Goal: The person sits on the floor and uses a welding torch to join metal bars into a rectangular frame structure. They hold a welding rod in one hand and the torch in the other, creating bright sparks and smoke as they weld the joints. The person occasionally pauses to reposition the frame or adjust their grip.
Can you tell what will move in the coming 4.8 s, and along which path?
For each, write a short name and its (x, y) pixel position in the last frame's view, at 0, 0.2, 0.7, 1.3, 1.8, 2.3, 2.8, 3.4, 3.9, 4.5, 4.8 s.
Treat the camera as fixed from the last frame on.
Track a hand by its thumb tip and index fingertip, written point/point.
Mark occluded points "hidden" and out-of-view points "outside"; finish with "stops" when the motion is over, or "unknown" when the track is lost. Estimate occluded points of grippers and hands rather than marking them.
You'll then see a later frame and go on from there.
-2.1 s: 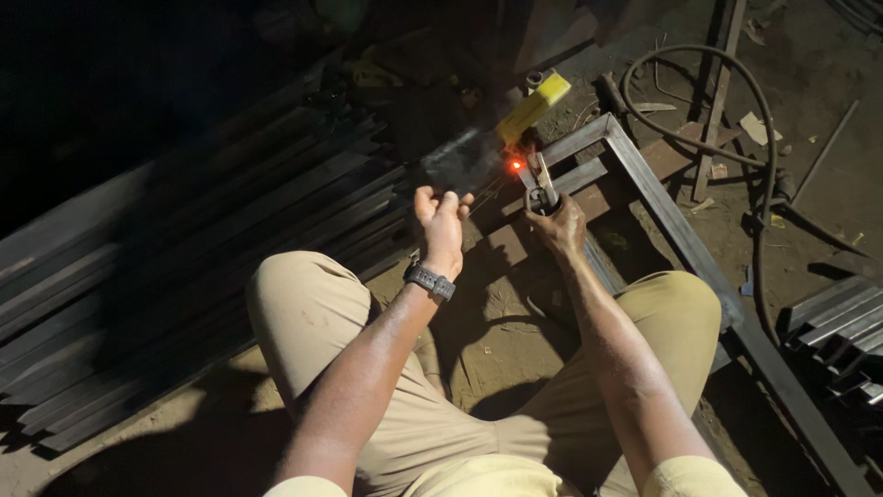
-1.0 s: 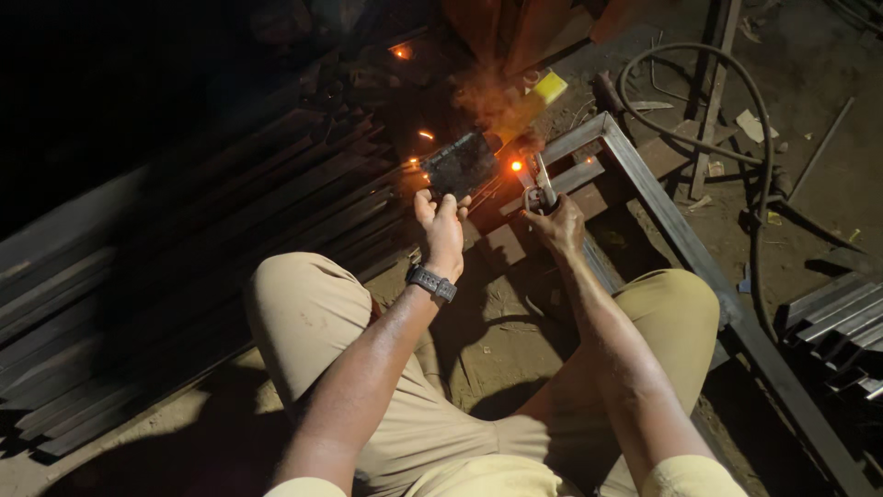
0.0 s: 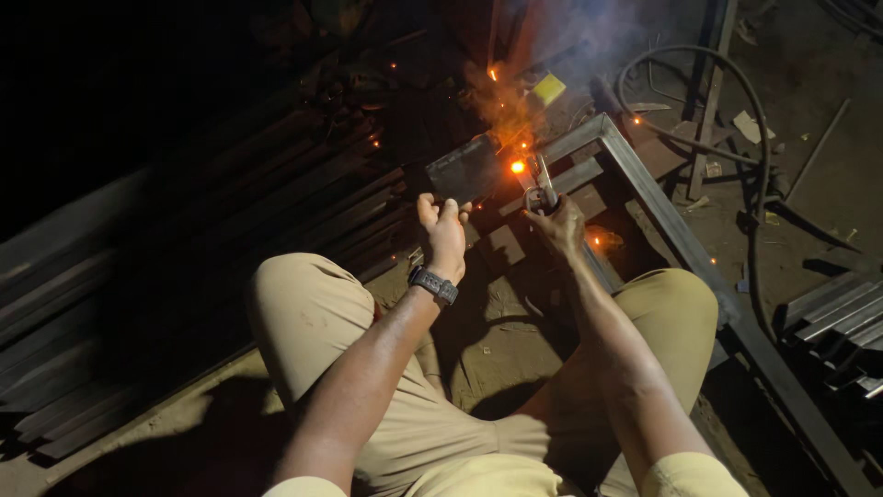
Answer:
dark rectangular welding glass: (464, 168) (471, 170) (466, 167) (460, 162) (519, 197) (509, 192) (473, 178) (484, 180) (494, 181) (479, 182) (472, 183)
welding electrode holder with cable: (538, 186) (538, 186) (543, 186) (548, 186) (547, 210) (548, 193) (541, 192) (544, 192) (547, 192) (550, 198) (552, 201)
left hand: (452, 201)/(446, 199) (457, 198)/(450, 193) (507, 207)/(507, 202) (450, 201)/(442, 193) (492, 215)/(490, 201) (480, 218)/(475, 206) (465, 204)/(459, 199) (490, 216)/(493, 209) (475, 205)/(469, 195) (501, 225)/(504, 214) (463, 212)/(453, 204)
right hand: (526, 212)/(549, 199) (526, 212)/(552, 198) (543, 228)/(557, 217) (534, 210)/(553, 198) (532, 218)/(551, 201) (529, 217)/(549, 204) (528, 218)/(554, 207) (530, 219)/(553, 208) (533, 218)/(557, 208) (537, 226)/(559, 218) (540, 227)/(554, 222)

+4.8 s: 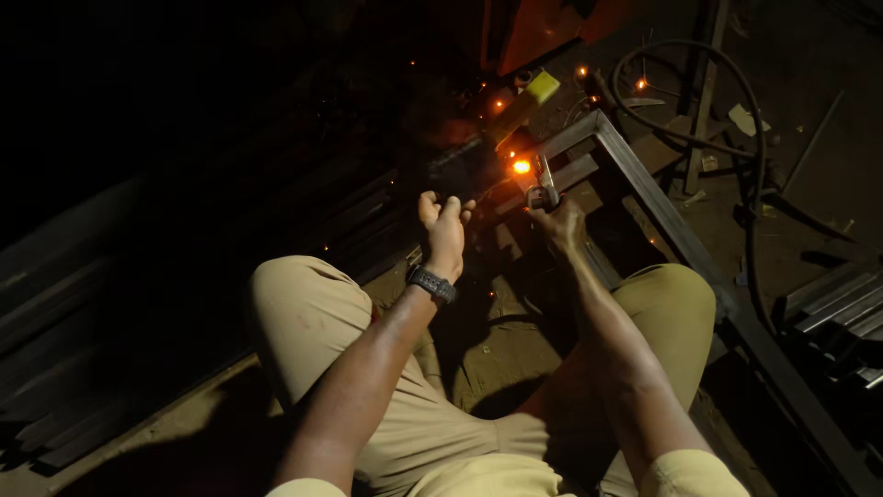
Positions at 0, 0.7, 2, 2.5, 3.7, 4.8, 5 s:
dark rectangular welding glass: (462, 168) (514, 195) (459, 171) hidden (541, 206) (529, 208) (512, 199)
welding electrode holder with cable: (542, 186) (533, 213) (527, 187) hidden hidden hidden hidden
left hand: (454, 198)/(444, 191) (484, 214)/(481, 201) (447, 198)/(440, 194) (488, 218)/(489, 208) (506, 221)/(506, 208) (493, 214)/(493, 201) (476, 208)/(480, 193)
right hand: (531, 213)/(546, 208) (520, 226)/(533, 206) (515, 213)/(542, 202) (521, 210)/(542, 200) (537, 208)/(553, 202) (545, 197)/(546, 201) (540, 199)/(545, 203)

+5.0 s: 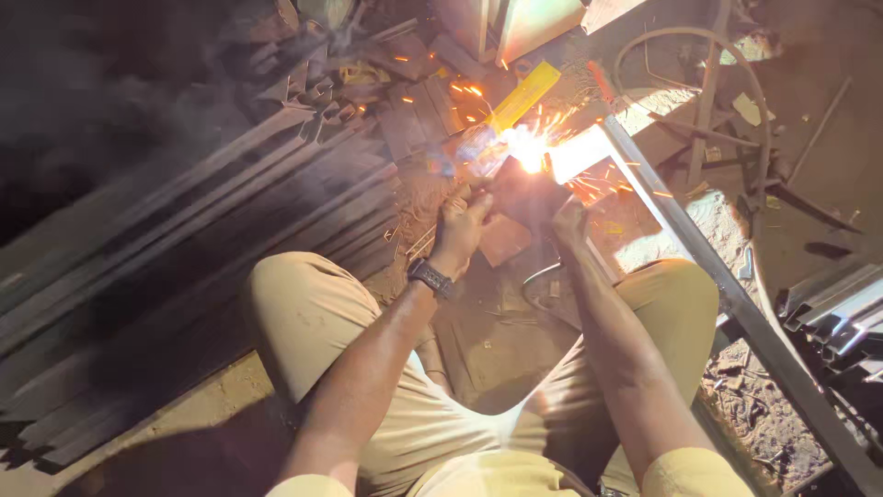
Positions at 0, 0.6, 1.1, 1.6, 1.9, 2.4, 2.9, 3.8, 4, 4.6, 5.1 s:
welding electrode holder with cable: hidden (619, 199) (637, 236) (685, 192) (663, 198) (649, 185) (642, 228) (644, 235) (639, 239) (638, 242) (637, 246)
long welding rod: hidden hidden (468, 218) (465, 222) (462, 251) (492, 190) (513, 135) (543, 147) (537, 142) (533, 148) (530, 143)
short welding rod stub: hidden (632, 127) (677, 161) (671, 131) (643, 150) hidden hidden hidden hidden hidden hidden
left hand: (488, 200)/(493, 185) (458, 232)/(451, 226) (451, 231)/(454, 234) (458, 244)/(452, 242) (464, 253)/(465, 251) (517, 205)/(507, 196) (552, 143)/(550, 130) (562, 156)/(558, 142) (561, 153)/(558, 139) (559, 160)/(556, 144) (554, 153)/(547, 138)
right hand: (554, 194)/(559, 199) (606, 188)/(607, 192) (658, 237)/(645, 219) (659, 217)/(688, 216) (637, 216)/(673, 212) (628, 209)/(660, 199) (628, 250)/(628, 236) (625, 263)/(636, 245) (624, 264)/(633, 253) (625, 262)/(628, 256) (634, 262)/(631, 251)

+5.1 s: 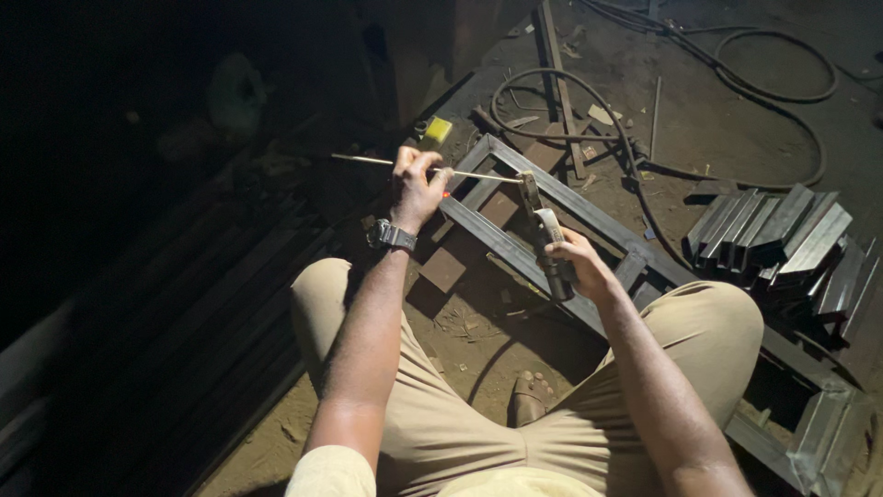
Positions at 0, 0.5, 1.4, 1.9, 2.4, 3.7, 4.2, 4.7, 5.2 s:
dark rectangular welding glass: hidden (414, 173) (408, 140) (511, 167) (487, 180) (499, 176) (412, 155) (472, 158) (466, 162)
welding electrode holder with cable: (546, 233) (617, 199) (565, 184) (566, 186) stops
long welding rod: (428, 168) (559, 110) (517, 134) (524, 135) (530, 135) (522, 137) (524, 130) stops
left hand: (451, 172)/(441, 160) (374, 165)/(386, 163) (403, 172)/(393, 175) (477, 198)/(480, 182) (461, 202)/(460, 190) (476, 206)/(476, 187) (416, 186)/(405, 181) (453, 190)/(449, 182) (448, 190)/(442, 176)
right hand: (548, 248)/(543, 239) (614, 198)/(604, 205) (545, 225)/(585, 184) (544, 229)/(587, 181) (551, 228)/(598, 189) (542, 223)/(566, 199) (548, 218)/(584, 186) (544, 218)/(581, 186) (545, 218)/(590, 185)

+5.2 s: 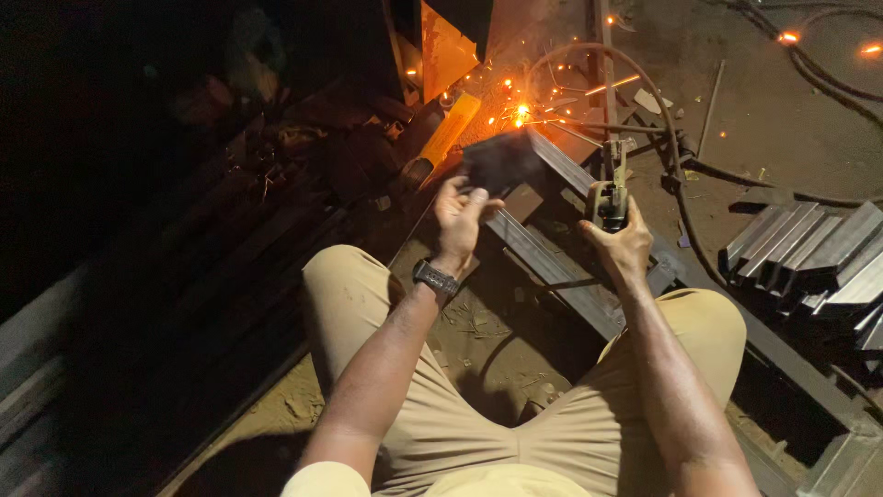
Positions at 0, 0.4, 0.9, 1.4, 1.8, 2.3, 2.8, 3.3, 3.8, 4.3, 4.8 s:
dark rectangular welding glass: (502, 162) (449, 153) (543, 177) (444, 155) (509, 165) (550, 192) (455, 162) (542, 192) (464, 162) (486, 165) (466, 165)
long welding rod: (570, 131) (566, 137) (566, 136) (567, 136) (564, 138) (565, 137) (567, 135) (567, 143) (565, 142) (558, 149) (559, 150)
left hand: (481, 189)/(476, 174) (449, 185)/(437, 179) (509, 205)/(509, 182) (443, 187)/(428, 178) (484, 196)/(481, 182) (513, 213)/(516, 195) (448, 193)/(438, 188) (508, 214)/(507, 194) (453, 192)/(441, 181) (468, 192)/(458, 179) (492, 204)/(486, 187)
right hand: (580, 223)/(631, 191) (581, 225)/(629, 198) (585, 226)/(609, 204) (580, 222)/(630, 194) (576, 225)/(622, 198) (581, 226)/(608, 203) (578, 225)/(619, 195) (580, 228)/(613, 202) stops

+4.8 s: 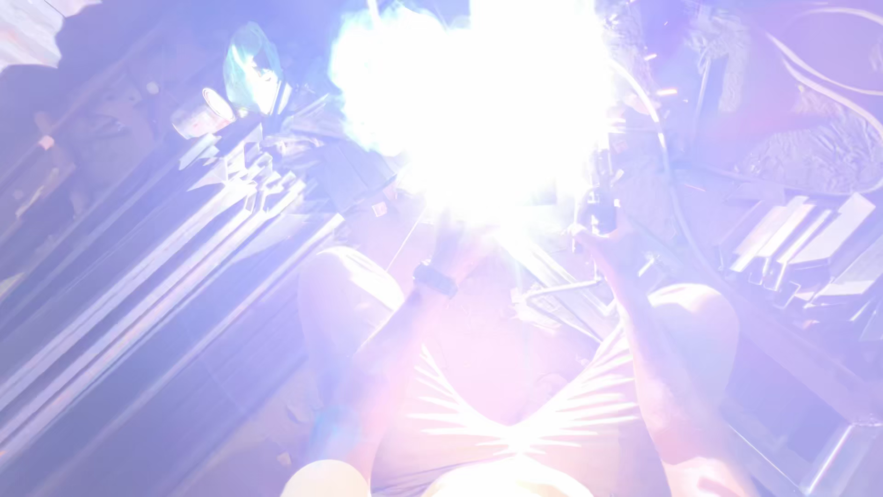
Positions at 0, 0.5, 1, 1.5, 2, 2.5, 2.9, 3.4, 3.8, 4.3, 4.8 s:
dark rectangular welding glass: (459, 163) (440, 164) (521, 177) (439, 159) (492, 161) (494, 168) (443, 158) (522, 179) (521, 177) (441, 158) (513, 174)
left hand: (486, 201)/(480, 185) (440, 192)/(427, 188) (491, 205)/(486, 184) (437, 190)/(426, 185) (474, 190)/(466, 177) (473, 193)/(464, 180) (438, 189)/(426, 182) (491, 204)/(485, 185) (488, 203)/(486, 186) (438, 191)/(425, 185) (484, 202)/(479, 185)

